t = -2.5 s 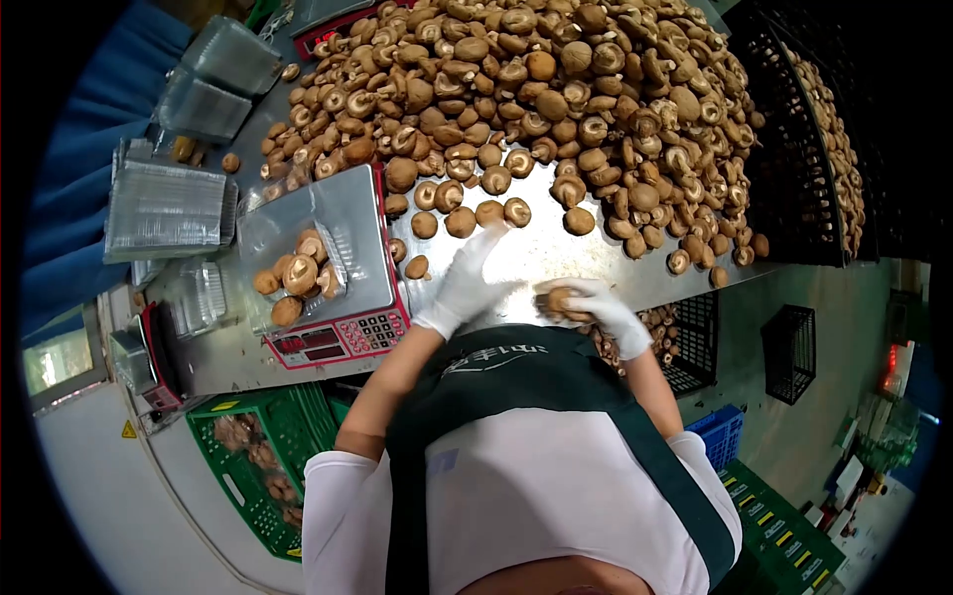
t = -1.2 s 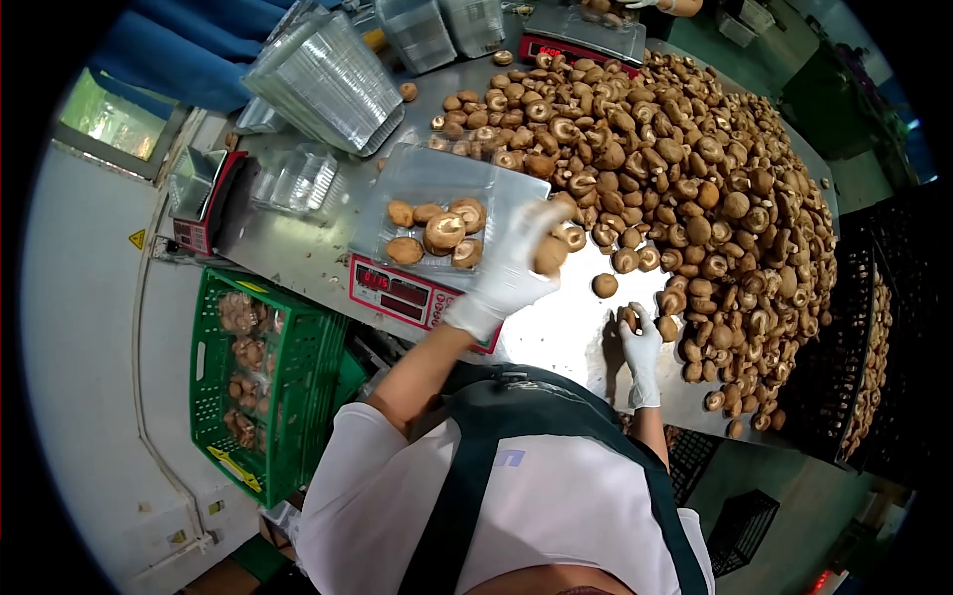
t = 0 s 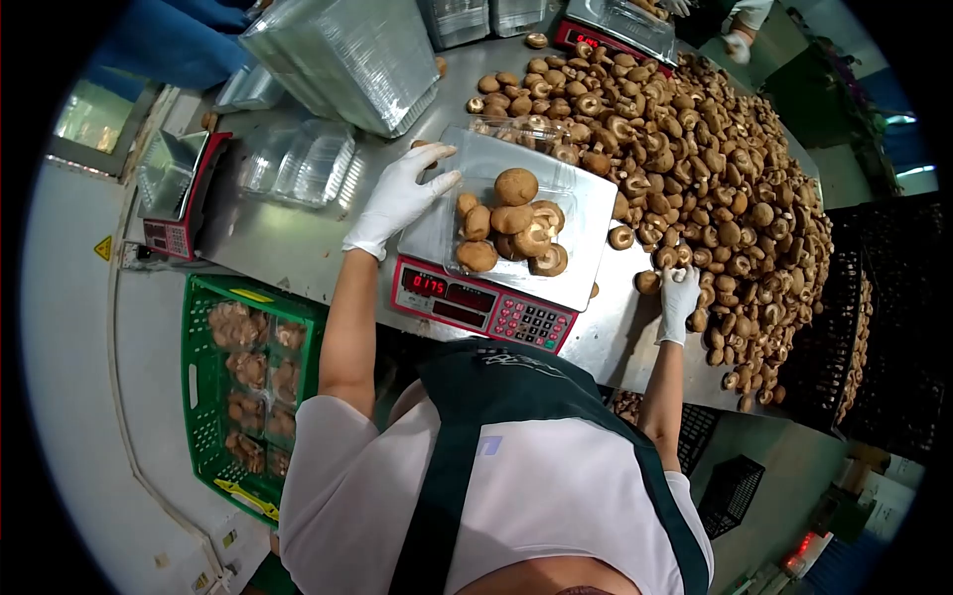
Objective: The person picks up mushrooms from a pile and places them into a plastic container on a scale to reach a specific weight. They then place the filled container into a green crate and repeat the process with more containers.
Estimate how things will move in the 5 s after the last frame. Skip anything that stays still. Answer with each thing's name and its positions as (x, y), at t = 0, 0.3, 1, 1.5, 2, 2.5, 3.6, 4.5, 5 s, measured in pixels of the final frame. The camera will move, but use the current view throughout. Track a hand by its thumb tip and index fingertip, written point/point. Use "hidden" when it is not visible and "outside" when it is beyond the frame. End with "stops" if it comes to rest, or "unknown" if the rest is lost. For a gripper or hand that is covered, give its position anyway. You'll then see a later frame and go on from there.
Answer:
clear plastic clamshell container: (511, 231) (513, 232) (518, 238) (519, 233) (516, 233) (517, 232) (523, 238) (362, 347) (228, 376)
handful of brown mushrooms: (515, 199) (515, 199) (520, 205) (520, 220) (521, 221) (525, 222) (527, 239) (372, 346) (236, 374)
left hand: (456, 179)/(451, 150) (486, 183)/(471, 140) (494, 229)/(496, 203) (508, 214)/(503, 189) (506, 196)/(491, 196) (470, 119)/(467, 119) (466, 285)/(458, 276) (349, 384)/(365, 356) (218, 387)/(227, 386)
right hand: (664, 263)/(686, 259) (571, 208)/(571, 174) (550, 213)/(533, 177) (565, 243)/(568, 202) (555, 226)/(564, 202) (629, 241)/(628, 227) (580, 287)/(584, 280) (450, 382)/(443, 371) (493, 346)/(488, 339)

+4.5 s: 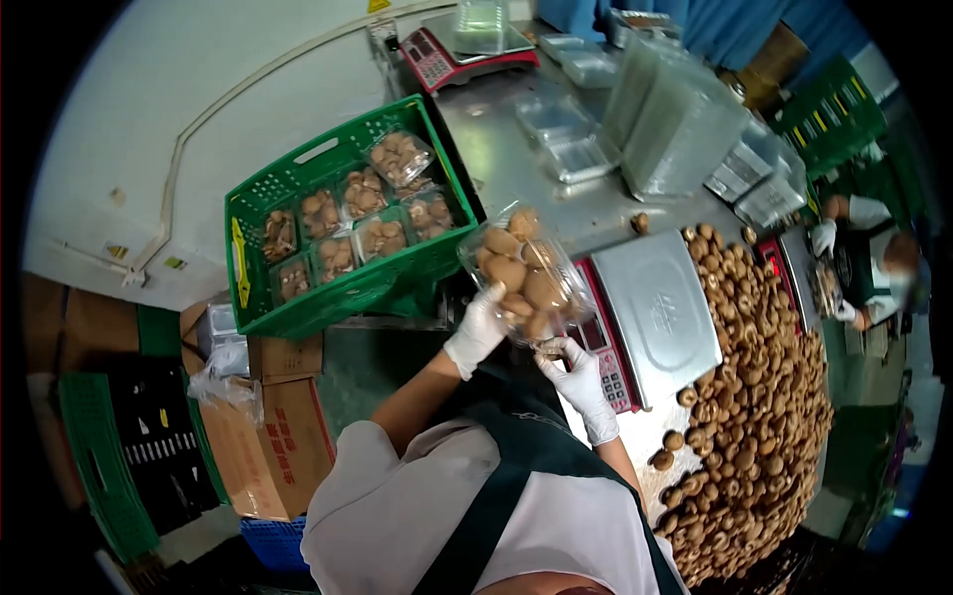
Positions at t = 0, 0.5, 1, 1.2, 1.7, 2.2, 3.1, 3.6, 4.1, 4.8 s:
clear plastic clamshell container: (524, 275) (353, 179) (390, 170) stops
clear plastic clamshell container: (566, 137) (566, 137) (566, 137) (565, 132) (564, 136) (699, 12) hidden hidden hidden hidden
stack of clear plastic containers: (677, 126) (677, 126) (677, 126) (677, 126) (677, 126) (677, 126) (635, 99) (626, 112) (611, 115) (608, 120)
clear plastic clamshell container: hidden hidden hidden hidden hidden hidden hidden hidden (628, 41) outside
handful of brown mushrooms: (524, 283) (357, 186) hidden hidden hidden hidden hidden hidden hidden hidden
left hand: (494, 282)/(517, 282) (338, 175)/(339, 184) (495, 123)/(492, 110) (620, 135)/(621, 122) (581, 170)/(579, 165) (729, 85)/(725, 74) (632, 76)/(643, 55) (675, 122)/(657, 93) (635, 71)/(630, 68) outside
right hand: (541, 360)/(545, 348) (573, 372)/(573, 366) (587, 391)/(589, 387) (596, 400)/(599, 397) (605, 438)/(606, 435) (632, 431)/(632, 427) (648, 426)/(648, 425) (648, 420)/(647, 420) (658, 421)/(656, 416) (650, 453)/(646, 447)

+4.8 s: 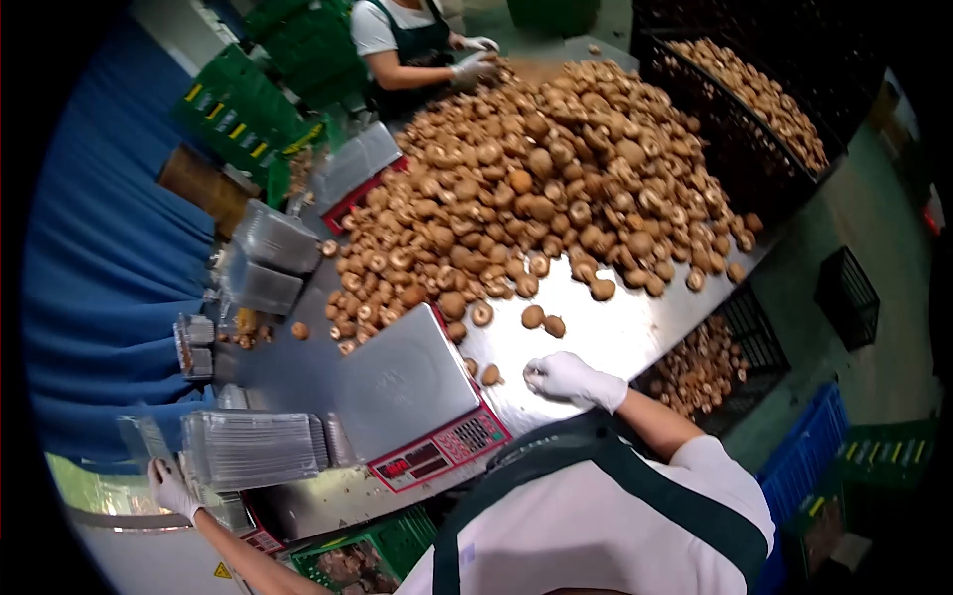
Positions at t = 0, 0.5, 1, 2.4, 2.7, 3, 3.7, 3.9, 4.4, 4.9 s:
clear plastic clamshell container: (147, 443) (391, 393) stops
dark brown mushroom: hidden hidden hidden hidden hidden hidden (607, 290) (609, 296) (610, 299) (625, 318)
left hand: (163, 456)/(165, 455) (396, 423)/(393, 417) (543, 343)/(520, 309) (575, 300)/(555, 281) (550, 324)/(525, 304) (519, 345)/(495, 335) (546, 319)/(537, 306) (570, 302)/(559, 273) (573, 310)/(568, 292) (533, 326)/(503, 305)
right hand: (527, 379)/(527, 377) (566, 368)/(565, 366) (641, 267)/(648, 240) (609, 285)/(605, 263) (584, 326)/(576, 312) (581, 276)/(577, 263) (611, 278)/(599, 287) (616, 283)/(601, 296) (618, 283)/(600, 297) (625, 302)/(618, 318)

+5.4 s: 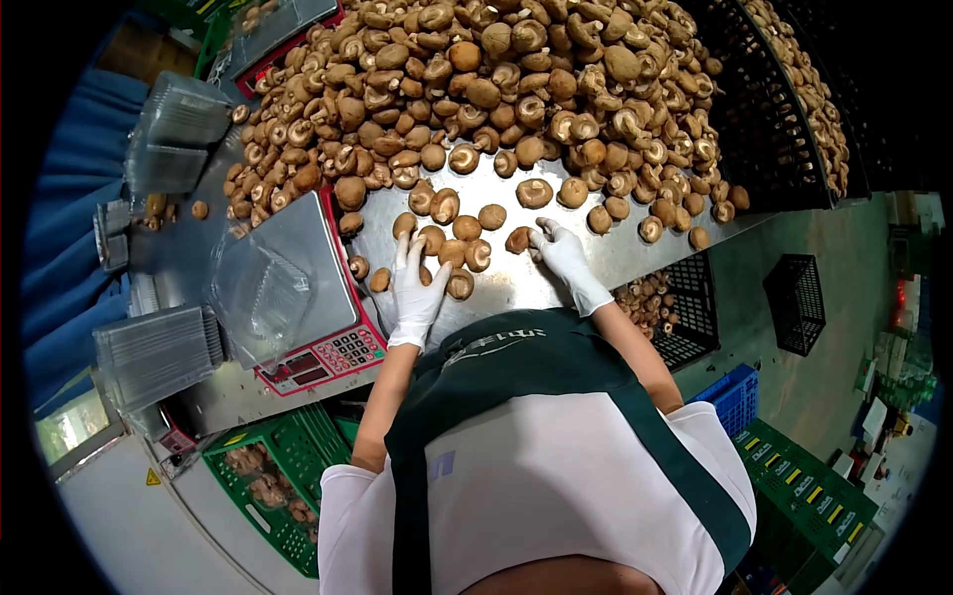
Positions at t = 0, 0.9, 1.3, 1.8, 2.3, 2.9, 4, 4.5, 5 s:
bunch of brown mushrooms: (450, 241) (431, 209) (422, 222) (415, 224) (255, 270) (252, 316) stops
dark brown mushroom: (520, 239) (494, 263) stops
left hand: (454, 269)/(422, 237) (439, 248)/(395, 183) (434, 264)/(399, 203) (426, 257)/(398, 213) (282, 297)/(232, 265) (216, 353)/(200, 335) (181, 349)/(189, 324) (268, 357)/(271, 354) (272, 359)/(267, 358)
right hand: (532, 230)/(535, 223) (456, 244)/(452, 166) (446, 249)/(425, 178) (450, 245)/(423, 192) (302, 291)/(258, 217) (319, 224)/(323, 198) (435, 189)/(432, 158) (299, 277)/(302, 269) (310, 280)/(310, 278)

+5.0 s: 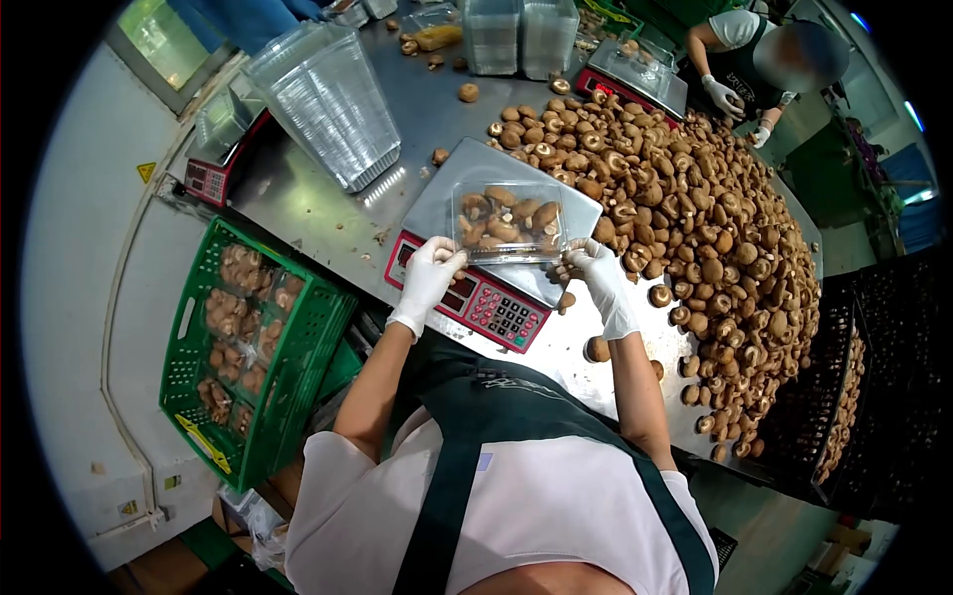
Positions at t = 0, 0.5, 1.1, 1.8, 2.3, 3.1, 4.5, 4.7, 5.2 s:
clear plastic clamshell container: (508, 222) (525, 222) (519, 225) (537, 224) (549, 226) (553, 237) (540, 238) stops
bunch of brown mushrooms: (508, 220) (524, 221) (519, 224) (540, 222) (557, 224) (546, 238) stops
large brown mushroom: hidden hidden hidden hidden hidden (707, 256) (510, 217) stops
left hand: (461, 254)/(453, 247) (504, 266)/(509, 191) (465, 130)/(459, 91) (507, 197)/(523, 180) (548, 236)/(551, 201) (498, 234)/(495, 209) (468, 152)/(460, 147) (475, 134)/(468, 132) (474, 139)/(471, 144)
right hand: (569, 253)/(567, 252) (567, 248)/(575, 234) (572, 245)/(577, 239) (586, 268)/(593, 250) (665, 420)/(669, 419) (708, 272)/(712, 264) (624, 230)/(634, 215) (630, 241)/(636, 230) (613, 225)/(612, 215)

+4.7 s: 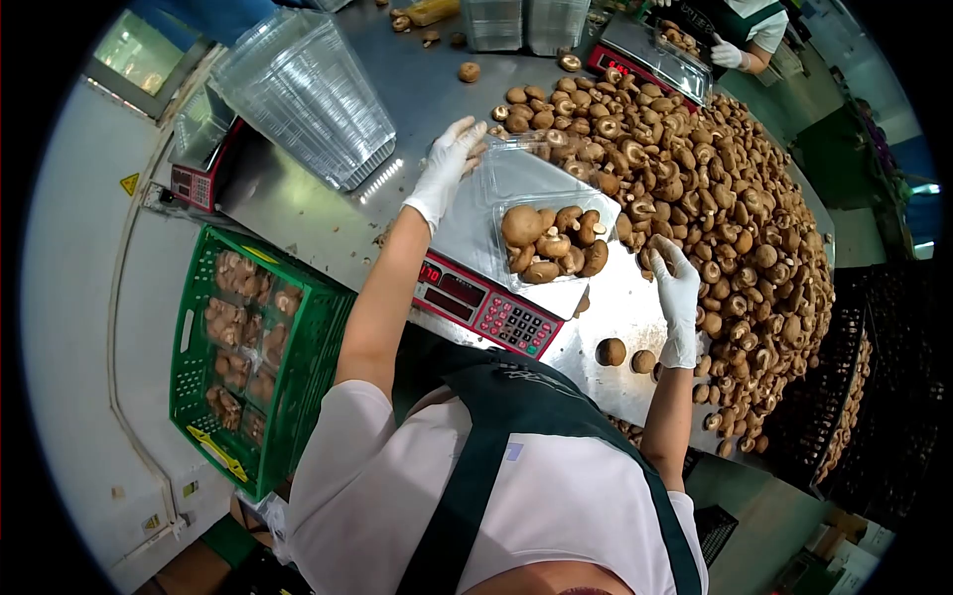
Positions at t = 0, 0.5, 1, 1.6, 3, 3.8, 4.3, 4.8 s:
clear plastic clamshell container: hidden hidden hidden hidden (250, 51) outside (523, 222) (507, 208)
left hand: (480, 131)/(471, 124) (480, 141)/(476, 141) (510, 270)/(506, 269) (482, 270)/(479, 267) (275, 74)/(262, 59) outside (495, 261)/(498, 251) (733, 273)/(758, 227)
right hand: (651, 250)/(657, 236) (633, 233)/(632, 218) (623, 255)/(616, 262) (595, 286)/(595, 277) (514, 352)/(516, 343) (599, 381)/(596, 370) (667, 375)/(674, 370) (801, 303)/(822, 308)

